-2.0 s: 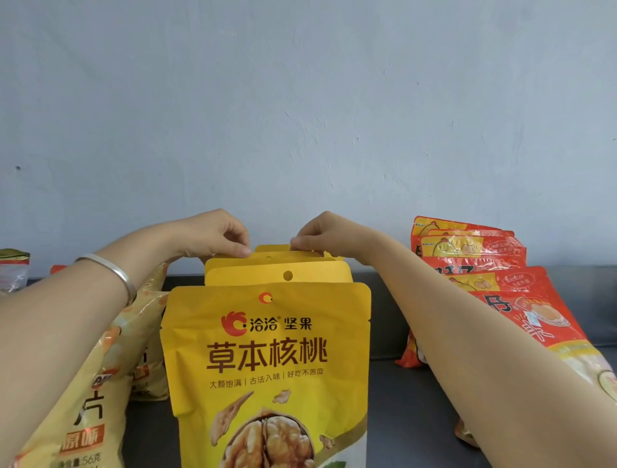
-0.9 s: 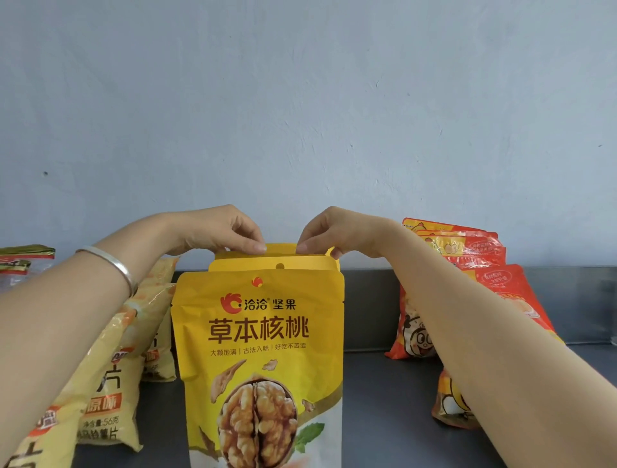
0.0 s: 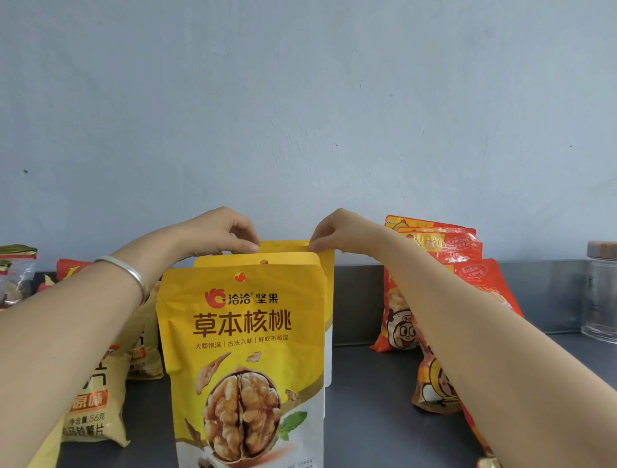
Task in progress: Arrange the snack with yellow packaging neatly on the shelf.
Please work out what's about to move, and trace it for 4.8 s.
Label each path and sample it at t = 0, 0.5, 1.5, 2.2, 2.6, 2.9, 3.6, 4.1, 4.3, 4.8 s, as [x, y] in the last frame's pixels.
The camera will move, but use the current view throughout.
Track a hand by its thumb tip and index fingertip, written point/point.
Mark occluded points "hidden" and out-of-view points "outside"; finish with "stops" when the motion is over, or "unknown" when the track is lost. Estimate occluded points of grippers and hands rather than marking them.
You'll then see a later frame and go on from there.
yellow herbal walnut pouch: [243, 379] [243, 379] [242, 377] [287, 363] [284, 370] [288, 360] stops
yellow walnut pouch: [258, 260] [260, 259] hidden hidden hidden hidden [297, 299] stops
yellow walnut pouch: [284, 248] [331, 312] stops
red mini bun snack bag: [482, 304] [482, 304] [482, 304] [482, 304] [482, 304] [482, 304] [475, 356] [471, 358] [476, 358] [488, 339]
left hand: [259, 248]/[261, 249] [265, 239]/[258, 250] [214, 248]/[219, 257] [248, 272]/[250, 258] [283, 246]/[289, 232] [400, 264]/[402, 248] [486, 329]/[402, 306] [470, 308]/[420, 301] [458, 301]/[420, 282] [397, 350]/[399, 354]
right hand: [307, 243]/[308, 245] [277, 248]/[279, 252] [235, 253]/[251, 260] [309, 275]/[316, 260] [323, 250]/[327, 247] [426, 252]/[418, 255] [487, 310]/[488, 303] [490, 289]/[477, 294] [496, 286]/[495, 269] [414, 309]/[415, 328]

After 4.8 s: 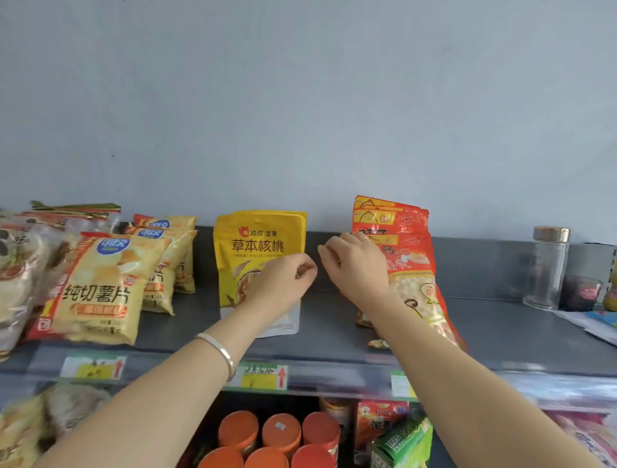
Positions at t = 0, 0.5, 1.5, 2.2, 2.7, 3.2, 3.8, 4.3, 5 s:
yellow potato chip bag: [99, 288] [99, 288] [99, 288] [99, 288] [99, 288] [110, 289] [116, 289] [109, 290] [128, 277]
yellow potato chip bag: [164, 224] [164, 224] [164, 224] [184, 226] [169, 223] stops
left hand: [314, 265]/[317, 269] [123, 283]/[132, 282] [138, 213]/[136, 202] [166, 220]/[168, 212] [134, 203]/[144, 202] [97, 218]/[96, 210] [104, 256]/[108, 245] [70, 258]/[77, 243] outside
right hand: [325, 243]/[332, 258] [136, 261]/[157, 275] [174, 217]/[178, 205] [204, 216]/[206, 216] [168, 206]/[173, 204] [126, 229]/[138, 224] [108, 263]/[132, 234] [80, 244]/[94, 224] outside/[3, 218]

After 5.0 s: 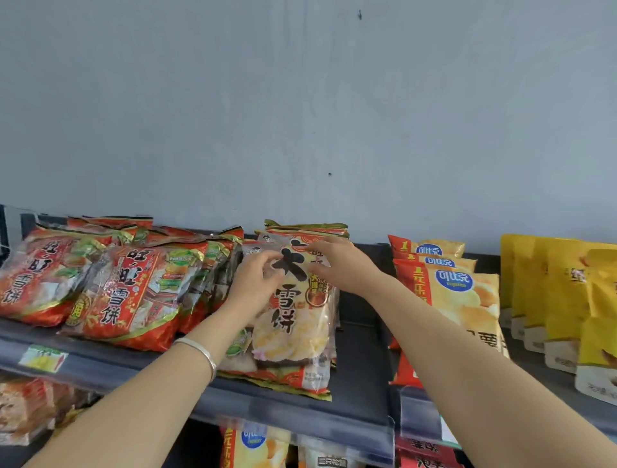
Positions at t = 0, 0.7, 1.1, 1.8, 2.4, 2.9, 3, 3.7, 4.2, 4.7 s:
clear large rice cracker bag: [284, 318] [284, 318] [284, 318] [284, 318] [292, 324] [303, 307] stops
red rice cracker bag: [140, 294] [140, 294] [140, 294] [140, 294] [140, 294] [140, 294] [140, 294] [154, 303] [156, 306] [168, 307]
left hand: [283, 268]/[284, 253] [263, 225]/[254, 217] [281, 224]/[286, 237] [263, 228]/[273, 239] [278, 267]/[274, 264] [222, 272]/[223, 259] [203, 275]/[206, 262] [136, 235]/[136, 227] [137, 238]/[132, 225] [131, 240]/[130, 248]
right hand: [307, 261]/[304, 242] [309, 225]/[310, 223] [310, 232]/[322, 225] [299, 231]/[305, 229] [287, 251]/[304, 252] [239, 255]/[249, 245] [222, 260]/[231, 248] [168, 253]/[191, 246] [154, 243]/[165, 250] [170, 232]/[187, 243]

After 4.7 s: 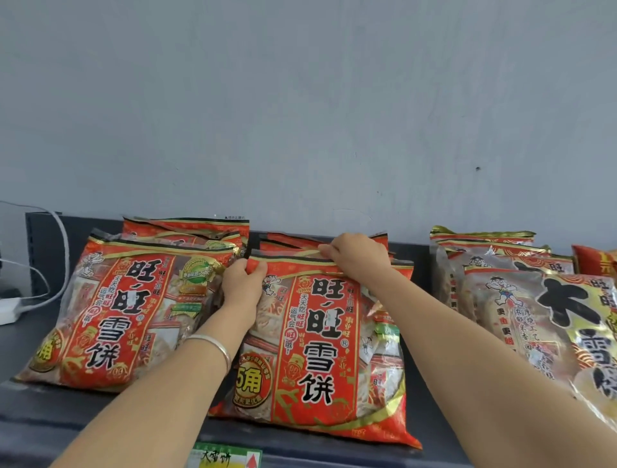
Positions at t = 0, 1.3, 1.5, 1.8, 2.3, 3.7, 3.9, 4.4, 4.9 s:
red rice cracker bag: [320, 347] [326, 353] [326, 353] [326, 353] [326, 353] [320, 356] [321, 354] [341, 359] [343, 341]
red rice cracker bag: [299, 253] [323, 257] [328, 254] [329, 257] [328, 261] [318, 256] [318, 256] [318, 256] [334, 260]
red rice cracker bag: [304, 241] [304, 241] [307, 241] [313, 241] [324, 240] [351, 238] [351, 238] [351, 238] [338, 234]
left hand: [263, 257]/[264, 270] [302, 235]/[302, 245] [297, 227]/[298, 238] [314, 239]/[301, 241] [312, 246]/[311, 244] [297, 259]/[272, 221] [297, 280]/[251, 263] [305, 281]/[295, 287] [299, 241]/[275, 227]
right hand: [319, 245]/[336, 260] [347, 242]/[348, 240] [365, 234]/[356, 236] [351, 237]/[349, 229] [332, 247]/[338, 243] [315, 253]/[320, 241] [312, 274]/[327, 249] [329, 276]/[340, 255] [351, 241]/[342, 231]

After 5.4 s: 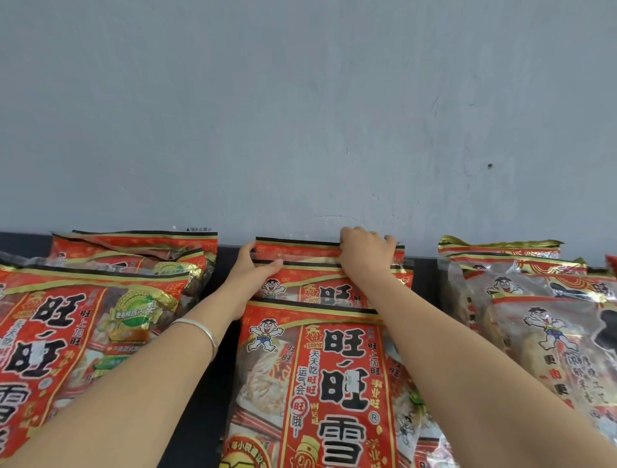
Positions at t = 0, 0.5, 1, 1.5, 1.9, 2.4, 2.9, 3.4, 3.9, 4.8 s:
red rice cracker bag: [48, 357] [48, 357] [48, 357] [28, 386] [41, 388] [64, 389] [75, 387] [90, 383] [93, 387] [105, 386]
red rice cracker bag: hidden hidden hidden [120, 253] [120, 253] [130, 261] [133, 265] [146, 267] [149, 268] [125, 256]
left hand: [283, 261]/[259, 243] [272, 254]/[247, 226] [129, 258]/[118, 226] [32, 280]/[14, 267] [32, 302]/[27, 302] [25, 278]/[56, 294] [35, 279]/[61, 289] [52, 258]/[71, 286] [100, 253]/[93, 262] [103, 267]/[110, 261]
right hand: [348, 247]/[343, 245] [317, 232]/[317, 216] [193, 257]/[198, 241] [87, 269]/[120, 276] [106, 257]/[122, 271] [149, 251]/[160, 258] [160, 232]/[172, 230] [198, 235]/[201, 227] [199, 235]/[200, 232] [121, 273]/[140, 288]

